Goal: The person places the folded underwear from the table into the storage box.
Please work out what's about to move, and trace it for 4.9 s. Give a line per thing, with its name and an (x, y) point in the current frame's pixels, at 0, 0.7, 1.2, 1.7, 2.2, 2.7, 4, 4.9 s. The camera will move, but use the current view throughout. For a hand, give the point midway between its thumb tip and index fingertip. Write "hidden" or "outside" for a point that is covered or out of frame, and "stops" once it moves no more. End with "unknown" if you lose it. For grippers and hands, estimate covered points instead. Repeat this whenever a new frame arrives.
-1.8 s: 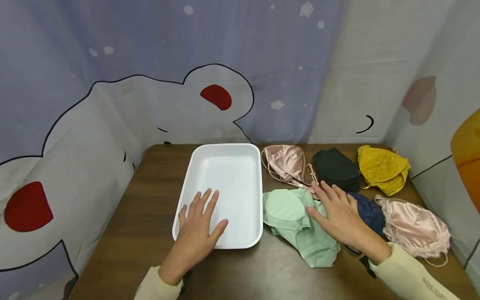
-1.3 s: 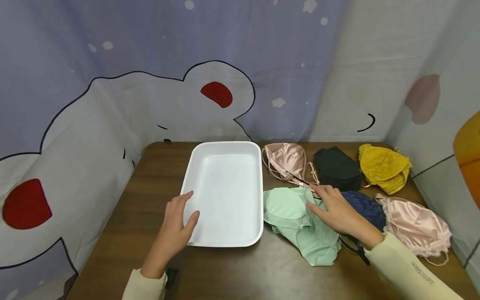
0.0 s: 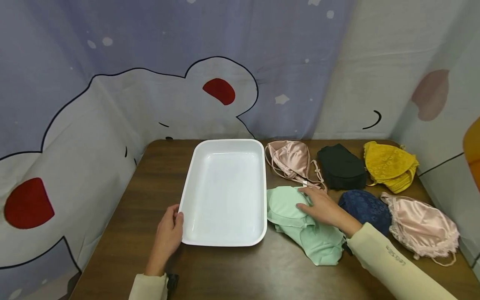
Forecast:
mint green bra: (301, 219) (301, 219) (299, 226) (299, 225) (302, 212) (303, 186) (254, 149) (223, 148)
right hand: (295, 195) (297, 198) (295, 200) (295, 201) (304, 194) (312, 176) (267, 142) (231, 141)

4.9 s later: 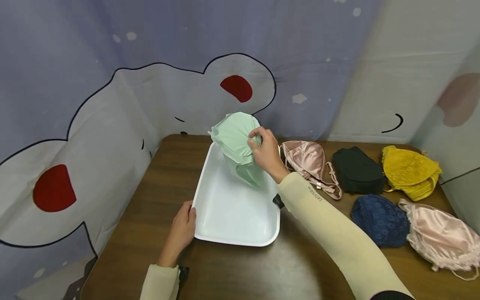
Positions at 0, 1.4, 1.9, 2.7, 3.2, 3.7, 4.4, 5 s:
mint green bra: (239, 145) (228, 175) (229, 175) (229, 173) stops
right hand: (247, 139) (234, 169) (233, 170) (227, 185) (232, 181) (253, 159) (303, 141) (313, 153)

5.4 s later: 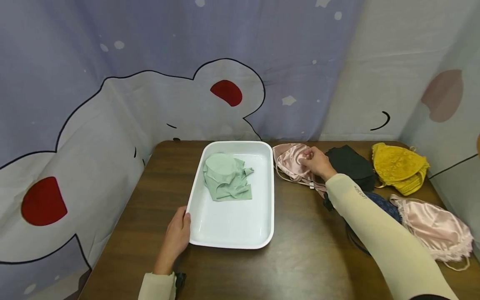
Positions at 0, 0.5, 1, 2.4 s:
pink satin bra with thin straps: (295, 161) (294, 164) (295, 164) (300, 124)
right hand: (299, 157) (298, 162) (300, 160) (308, 118)

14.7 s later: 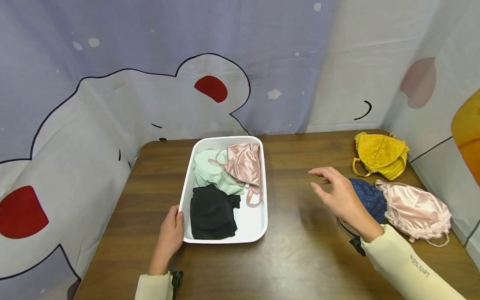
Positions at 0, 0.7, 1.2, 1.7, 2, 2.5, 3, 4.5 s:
navy lace bra: (367, 199) (367, 199) (360, 202) (351, 205) (350, 206) (347, 207) (343, 209) (311, 170)
right hand: (306, 179) (338, 181) (364, 189) (352, 196) (350, 197) (349, 199) (345, 201) (315, 176)

